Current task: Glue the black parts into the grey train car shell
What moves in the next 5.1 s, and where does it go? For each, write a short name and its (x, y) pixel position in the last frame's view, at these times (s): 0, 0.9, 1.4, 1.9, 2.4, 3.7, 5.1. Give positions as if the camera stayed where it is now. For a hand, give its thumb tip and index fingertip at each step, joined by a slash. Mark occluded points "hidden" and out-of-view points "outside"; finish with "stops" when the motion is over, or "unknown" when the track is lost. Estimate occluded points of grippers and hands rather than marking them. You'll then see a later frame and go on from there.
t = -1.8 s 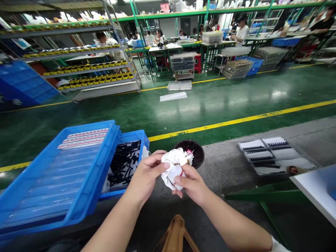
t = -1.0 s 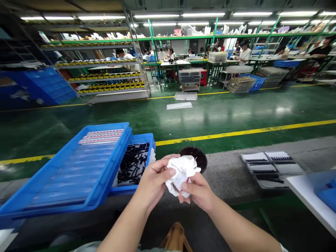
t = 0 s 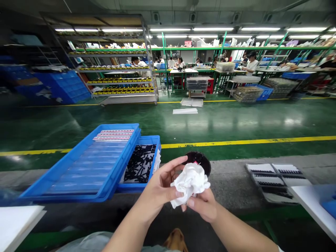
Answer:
crumpled white tissue: (190, 182) (173, 185) (163, 188) (151, 181) (144, 193) (94, 238) (69, 240)
small white glue bottle with red label: hidden (177, 210) (169, 211) (164, 192) (158, 214) (130, 230) hidden
left hand: (185, 194)/(186, 158) (170, 191)/(170, 159) (162, 180)/(163, 159) (153, 174)/(141, 159) (137, 191)/(143, 161) (76, 231)/(96, 174) (47, 226)/(73, 207)
right hand: (188, 202)/(179, 196) (176, 206)/(164, 183) (169, 199)/(158, 202) (153, 194)/(150, 184) (154, 204)/(145, 205) (123, 215)/(121, 238) (85, 242)/outside

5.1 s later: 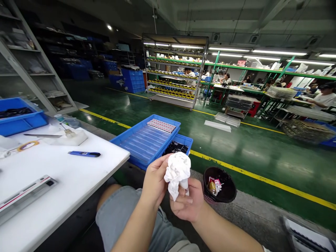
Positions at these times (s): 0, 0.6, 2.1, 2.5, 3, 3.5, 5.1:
crumpled white tissue: (177, 172) (177, 184) (167, 209) (160, 192) (164, 182) (157, 190) (149, 164)
left hand: (174, 158)/(175, 156) (173, 181)/(182, 168) (168, 198)/(173, 181) (164, 179)/(164, 155) (164, 169)/(160, 153) (160, 184)/(158, 158) (147, 161)/(152, 164)
right hand: (186, 178)/(182, 191) (182, 182)/(178, 195) (176, 183)/(162, 197) (172, 191)/(160, 189) (157, 192)/(163, 178) (168, 194)/(157, 180) (163, 194)/(152, 189)

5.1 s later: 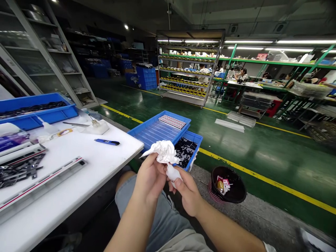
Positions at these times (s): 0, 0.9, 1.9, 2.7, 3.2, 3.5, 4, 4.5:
crumpled white tissue: (163, 152) (174, 167) (163, 178) (161, 179) (164, 175) (165, 175) (177, 182) (176, 182)
small white glue bottle with red label: (174, 174) (183, 185) (178, 187) (178, 188) (179, 185) (181, 184) (190, 184) (188, 189)
left hand: (162, 149)/(166, 152) (169, 160)/(169, 158) (161, 171)/(163, 185) (163, 174)/(165, 185) (162, 173)/(162, 183) (170, 167)/(170, 170) (172, 173)/(182, 171) (184, 186)/(185, 182)
right hand: (176, 180)/(164, 175) (186, 195)/(172, 176) (179, 182)/(171, 193) (179, 181)/(171, 193) (180, 180)/(174, 193) (185, 182)/(174, 192) (197, 186)/(180, 191) unknown

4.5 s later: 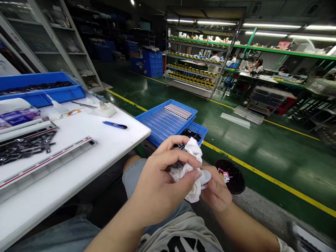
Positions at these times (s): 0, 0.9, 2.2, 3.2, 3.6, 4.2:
crumpled white tissue: (191, 167) (177, 180) (178, 178) (170, 177) (168, 177) (167, 174)
small white glue bottle with red label: (200, 175) (196, 185) (194, 179) (184, 175) (181, 175) (181, 173)
left hand: (198, 172)/(200, 168) (184, 188)/(178, 188) (175, 179)/(177, 161) (171, 165)/(178, 168) (171, 166)/(179, 165) (171, 161)/(182, 160)

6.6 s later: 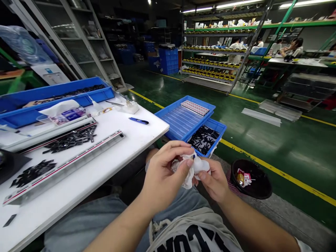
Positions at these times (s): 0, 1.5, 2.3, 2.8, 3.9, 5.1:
crumpled white tissue: (186, 171) (143, 154) (134, 156) (135, 157) (137, 158) hidden
small white glue bottle with red label: (201, 166) (153, 155) (147, 154) (148, 155) (150, 156) (151, 159)
left hand: (192, 161)/(197, 154) (158, 160)/(153, 153) (150, 159)/(143, 151) (152, 160)/(145, 152) (154, 160)/(147, 154) (156, 162)/(149, 156)
right hand: (199, 174)/(192, 176) (162, 161)/(155, 159) (157, 156)/(152, 156) (157, 154)/(155, 155) (159, 154)/(154, 154) (160, 155)/(156, 155)

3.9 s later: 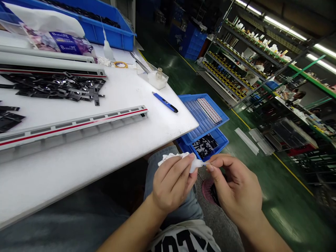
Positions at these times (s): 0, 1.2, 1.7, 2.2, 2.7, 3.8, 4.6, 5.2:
crumpled white tissue: (171, 158) hidden hidden hidden hidden hidden (196, 163) (194, 185)
small white glue bottle with red label: (195, 165) (201, 173) (199, 170) (202, 172) (204, 176) (205, 176) (204, 172) (205, 179)
left hand: (193, 169)/(194, 162) (202, 177)/(207, 171) (201, 174)/(205, 167) (202, 176)/(209, 170) (202, 180)/(212, 173) (204, 180)/(211, 172) (201, 177)/(207, 170) (207, 182)/(214, 177)
right hand: (211, 169)/(211, 169) (214, 172)/(218, 175) (214, 172)/(213, 164) (222, 172)/(214, 169) (224, 176)/(220, 177) (224, 174)/(222, 178) (215, 169)/(214, 172) (221, 175)/(219, 179)

